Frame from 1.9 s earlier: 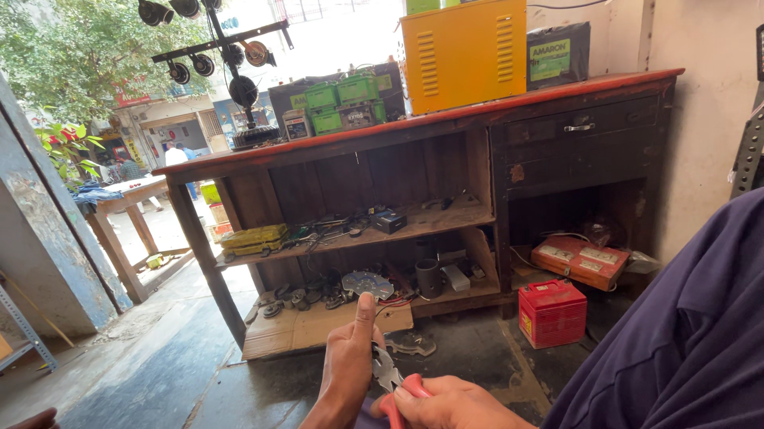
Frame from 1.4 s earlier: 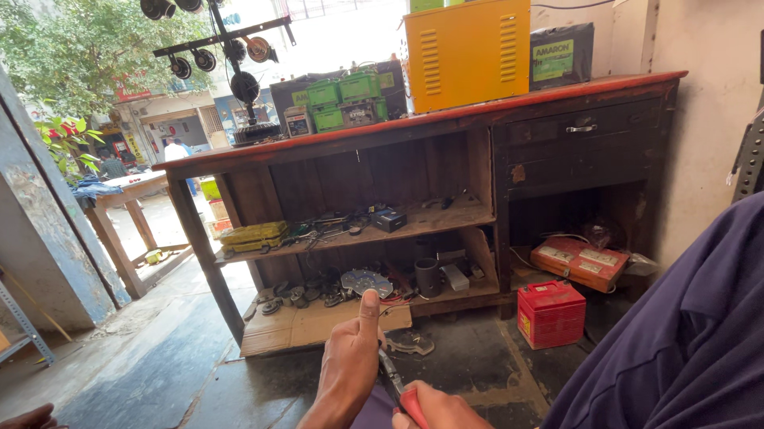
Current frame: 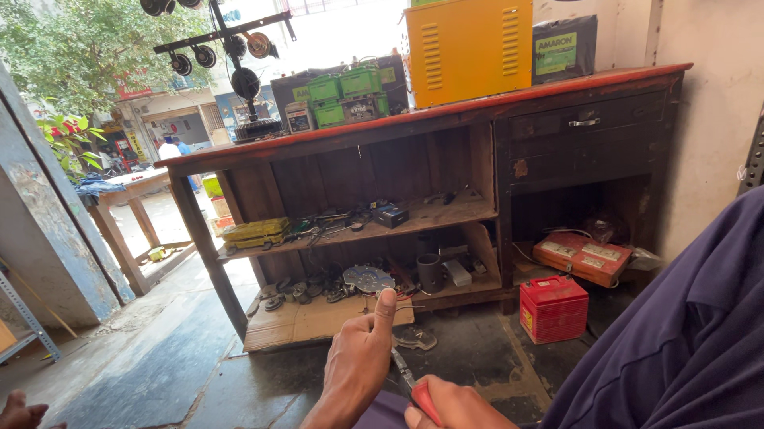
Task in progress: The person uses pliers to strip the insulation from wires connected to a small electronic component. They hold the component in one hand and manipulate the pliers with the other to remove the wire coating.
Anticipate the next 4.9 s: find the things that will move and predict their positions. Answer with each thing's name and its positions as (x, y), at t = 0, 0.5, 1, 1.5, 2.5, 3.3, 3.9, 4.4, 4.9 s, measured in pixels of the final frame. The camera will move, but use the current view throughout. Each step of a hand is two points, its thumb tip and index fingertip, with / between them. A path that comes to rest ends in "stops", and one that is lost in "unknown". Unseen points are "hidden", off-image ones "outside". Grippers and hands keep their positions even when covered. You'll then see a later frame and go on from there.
red-handled pliers: (417, 389) (410, 381) (401, 382) (405, 380) (400, 380) (407, 386) (413, 389) (404, 392) (402, 390)
left hand: (387, 291)/(388, 352) (369, 286)/(383, 337) (362, 291)/(383, 332) (365, 291)/(385, 331) (360, 292)/(383, 332) (375, 294)/(385, 341) (378, 300)/(385, 344) (377, 305)/(388, 348) (380, 307)/(390, 349)
right hand: (410, 409)/(422, 402) (402, 406)/(412, 400) (399, 389)/(387, 403) (402, 390)/(405, 412) (401, 388)/(390, 403) (404, 396)/(408, 420) (408, 413)/(423, 410) (401, 396)/(394, 415) (398, 392)/(395, 418)

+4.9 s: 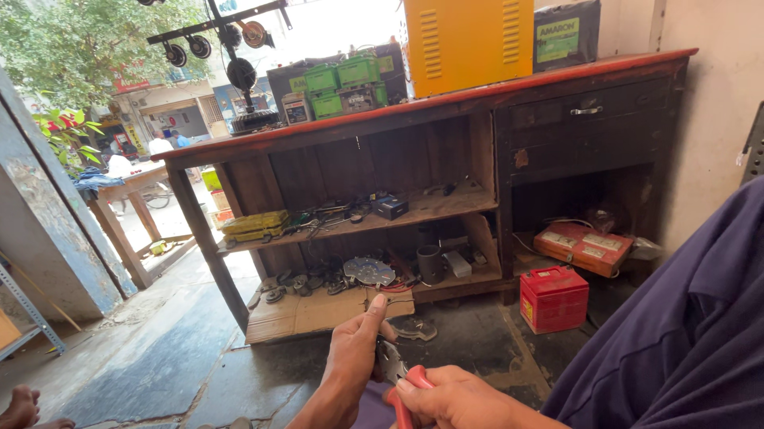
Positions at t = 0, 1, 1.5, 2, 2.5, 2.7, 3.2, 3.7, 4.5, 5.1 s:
red-handled pliers: (402, 381) (417, 380) (407, 373) (400, 373) (402, 365) (406, 363) (416, 375) (454, 342) (473, 322) (469, 327)
small black component with wires: (378, 354) (390, 338) (369, 335) (373, 338) (370, 334) (371, 333) (379, 340) (395, 349) (433, 355) (436, 353)
left hand: (379, 299)/(390, 340) (390, 295)/(393, 337) (349, 277)/(383, 325) (357, 281)/(385, 327) (351, 276)/(382, 319) (354, 279)/(384, 320) (365, 287)/(387, 330) (402, 321)/(403, 341) (424, 317)/(433, 341) (431, 318)/(451, 327)
right hand: (398, 383)/(397, 408) (410, 400)/(429, 393) (395, 397)/(406, 408) (398, 384)/(397, 406) (408, 360)/(384, 383) (413, 363)/(390, 384) (416, 398)/(434, 387) (439, 332)/(430, 353) (436, 324)/(456, 308) (438, 341)/(439, 331)

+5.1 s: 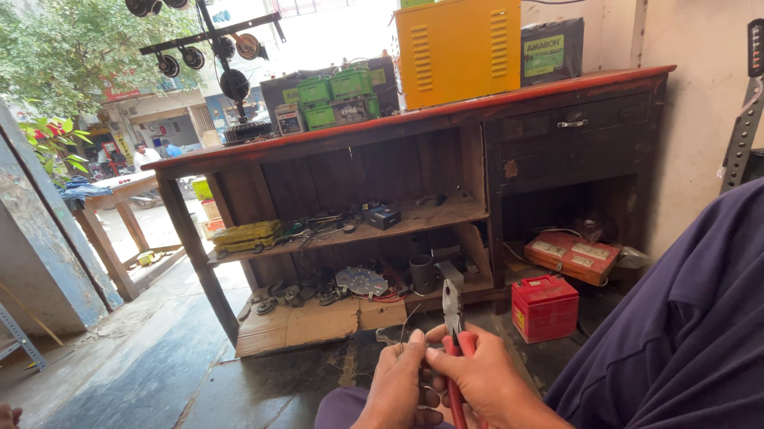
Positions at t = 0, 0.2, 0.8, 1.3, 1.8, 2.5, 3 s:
small black component with wires: (425, 363) (429, 364) (433, 363) (435, 367) (416, 352) (425, 346) (422, 355)
left hand: (419, 328)/(440, 337) (415, 320)/(427, 342) (423, 314)/(424, 344) (423, 329)/(433, 354) (430, 341)/(420, 328) (431, 358)/(425, 316) (417, 358)/(420, 315)
right hand: (427, 352)/(427, 342) (431, 346)/(438, 344) (439, 350)/(448, 344) (440, 356)/(433, 359) (439, 337)/(431, 360) (441, 333)/(442, 358) (445, 347)/(439, 346)

